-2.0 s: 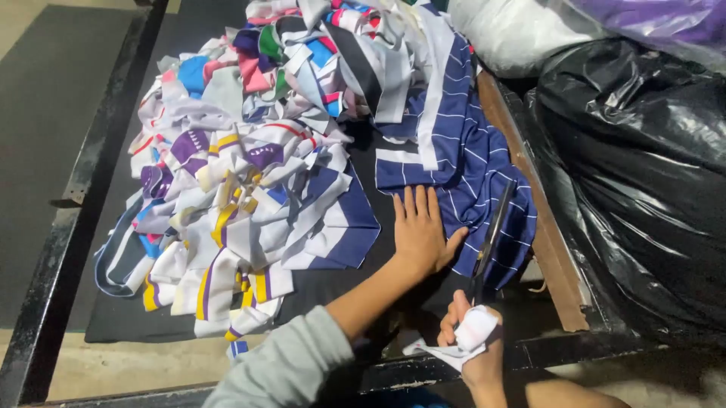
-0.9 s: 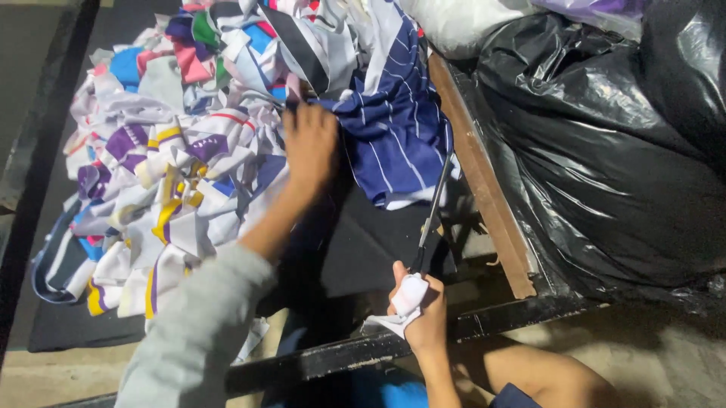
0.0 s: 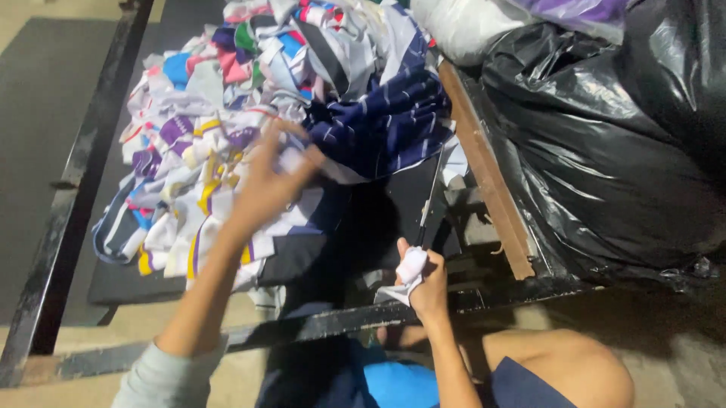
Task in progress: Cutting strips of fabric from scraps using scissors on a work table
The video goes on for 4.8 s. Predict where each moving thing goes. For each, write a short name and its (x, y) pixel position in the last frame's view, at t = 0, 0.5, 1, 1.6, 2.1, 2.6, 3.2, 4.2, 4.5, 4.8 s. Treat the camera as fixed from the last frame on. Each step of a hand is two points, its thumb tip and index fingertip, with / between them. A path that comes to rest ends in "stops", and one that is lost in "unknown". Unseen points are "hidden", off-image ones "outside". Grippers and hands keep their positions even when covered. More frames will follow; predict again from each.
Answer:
black scissors with cloth-wrapped handle: (425, 215) (413, 224) (413, 219) (420, 212) (427, 223) (394, 251) (360, 276) (349, 264) (352, 265) (348, 262)
navy fabric with white pinstripes: (386, 119) (372, 180) (374, 163) (394, 125) (402, 123) (375, 140) (357, 140) stops
left hand: (319, 158)/(306, 142) (354, 281)/(327, 249) (363, 277)/(345, 245) (381, 164)/(356, 145) (387, 159)/(359, 138) (335, 233)/(330, 211) (322, 221)/(320, 215) (323, 217)/(316, 181) stops
right hand: (395, 244)/(399, 279) (378, 251)/(389, 276) (384, 247)/(392, 272) (394, 244)/(390, 269) (402, 259)/(400, 265) (418, 280)/(410, 316) (373, 309)/(366, 337) (354, 298)/(361, 324) (356, 303)/(361, 321) (352, 294)/(356, 326)

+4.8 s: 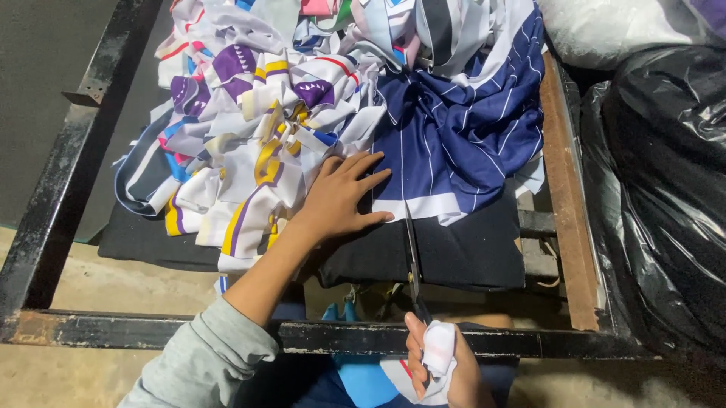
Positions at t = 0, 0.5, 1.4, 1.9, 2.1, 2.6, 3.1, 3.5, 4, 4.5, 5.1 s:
black scissors with cloth-wrapped handle: (413, 277) (410, 274) (411, 267) (413, 264) (413, 263) (412, 259) (411, 258) (410, 259) (407, 254) (409, 249) (408, 248)
left hand: (391, 216)/(390, 170) (391, 217)/(389, 171) (393, 227)/(392, 177) (385, 221)/(387, 211) (386, 215)/(386, 214) (392, 217)/(388, 216) (388, 217)/(395, 213) stops
right hand: (412, 315)/(415, 357) (411, 311)/(415, 351) (412, 304)/(413, 343) (413, 300)/(415, 343) (416, 300)/(413, 338) (419, 295)/(414, 333) (414, 292)/(414, 332) (407, 292)/(413, 334) (399, 286)/(411, 327) (415, 282)/(414, 323) (405, 279)/(413, 320)

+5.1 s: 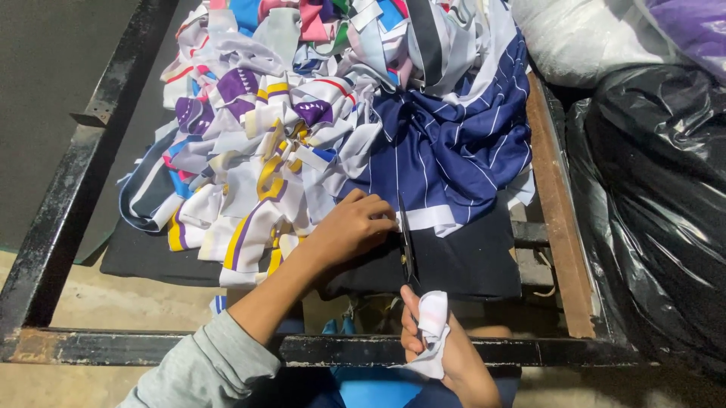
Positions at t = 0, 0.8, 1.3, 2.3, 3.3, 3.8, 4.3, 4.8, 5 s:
black scissors with cloth-wrapped handle: (407, 258) (405, 244) (408, 248) (406, 247) (404, 233) (405, 233) (403, 225) (403, 218) (403, 218)
left hand: (386, 231)/(395, 228) (385, 233)/(394, 228) (383, 232)/(396, 227) (384, 239)/(395, 233) (387, 238)/(395, 234) (389, 241)/(396, 235) (390, 243)/(397, 239) stops
right hand: (406, 289)/(414, 330) (398, 273)/(409, 312) (407, 279)/(411, 316) (400, 277)/(410, 316) (398, 261)/(406, 298) (397, 258)/(412, 295) (397, 250)/(405, 287) (396, 241)/(406, 279) (396, 245)/(408, 280)

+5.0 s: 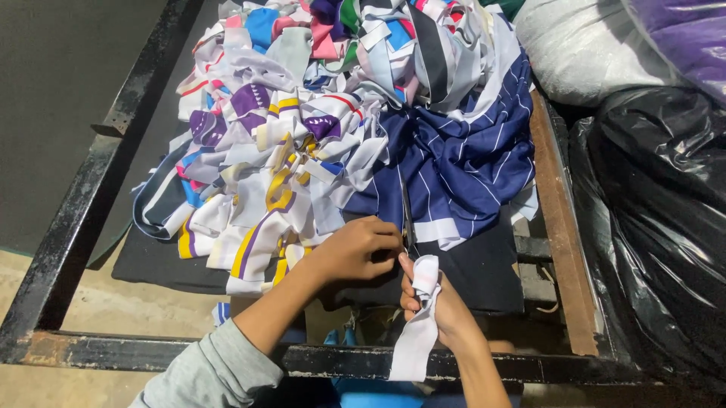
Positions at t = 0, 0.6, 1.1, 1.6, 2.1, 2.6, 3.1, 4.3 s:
black scissors with cloth-wrapped handle: (408, 231) (447, 262) (446, 289) (458, 295) (463, 243) (498, 250) (481, 195) (497, 207)
navy fabric with white pinstripes: (456, 162) (461, 162) (462, 163) (459, 165) (473, 160) (465, 164) (459, 165) (464, 171)
left hand: (394, 258)/(396, 254) (400, 251)/(406, 226) (405, 218)/(408, 197) (375, 193)/(384, 183) (387, 204)/(401, 181) (389, 213)/(390, 185) (390, 203)/(385, 185) (366, 242)/(373, 221)
right hand: (401, 257)/(412, 292) (431, 292)/(451, 342) (450, 330)/(463, 362) (485, 342)/(486, 375) (445, 280)/(477, 309) (481, 301)/(462, 335) (433, 233)/(434, 241) (452, 237)/(452, 252)

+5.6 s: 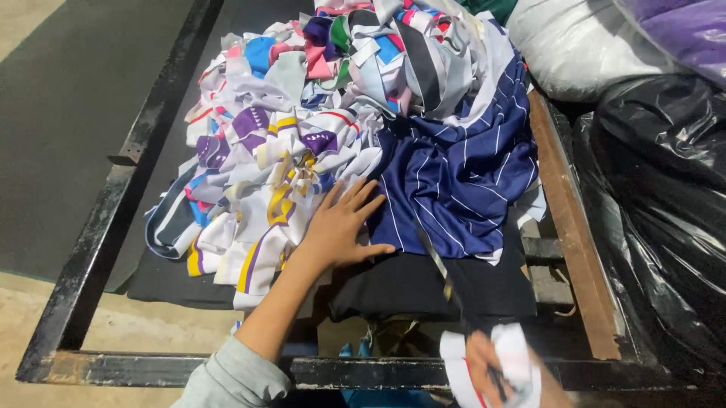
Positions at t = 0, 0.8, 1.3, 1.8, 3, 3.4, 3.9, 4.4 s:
black scissors with cloth-wrapped handle: (448, 289) (429, 308) (425, 311) (418, 301) (417, 292) (411, 284) stops
right hand: (530, 350)/(500, 364) (438, 359)/(450, 382) (425, 362)/(442, 384) (417, 341)/(442, 373) (418, 330)/(443, 362) (408, 319)/(429, 360) (418, 327)/(427, 363) (414, 323)/(420, 363)

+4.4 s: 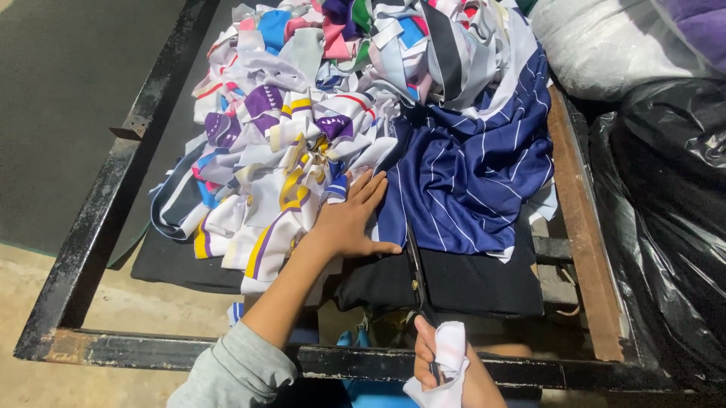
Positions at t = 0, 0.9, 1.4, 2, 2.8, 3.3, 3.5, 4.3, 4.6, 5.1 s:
black scissors with cloth-wrapped handle: (417, 283) (418, 285) (418, 281) (416, 275) (413, 262) (410, 251) (409, 249) (407, 235) (428, 253) (496, 248)
left hand: (400, 251)/(386, 179) (399, 251)/(386, 180) (398, 253)/(385, 179) (398, 255)/(386, 180) (397, 257)/(386, 180) (397, 258)/(386, 181) (397, 257)/(385, 181) (395, 260)/(386, 182) (391, 205)/(376, 162) (396, 223)/(411, 198)
right hand: (420, 319)/(426, 359) (415, 321)/(430, 359) (424, 316)/(428, 355) (416, 310)/(429, 345) (412, 295)/(422, 330) (407, 288)/(415, 313) (406, 286)/(412, 307) (400, 273)/(409, 283) (433, 286)/(441, 319) (472, 304)/(480, 330)

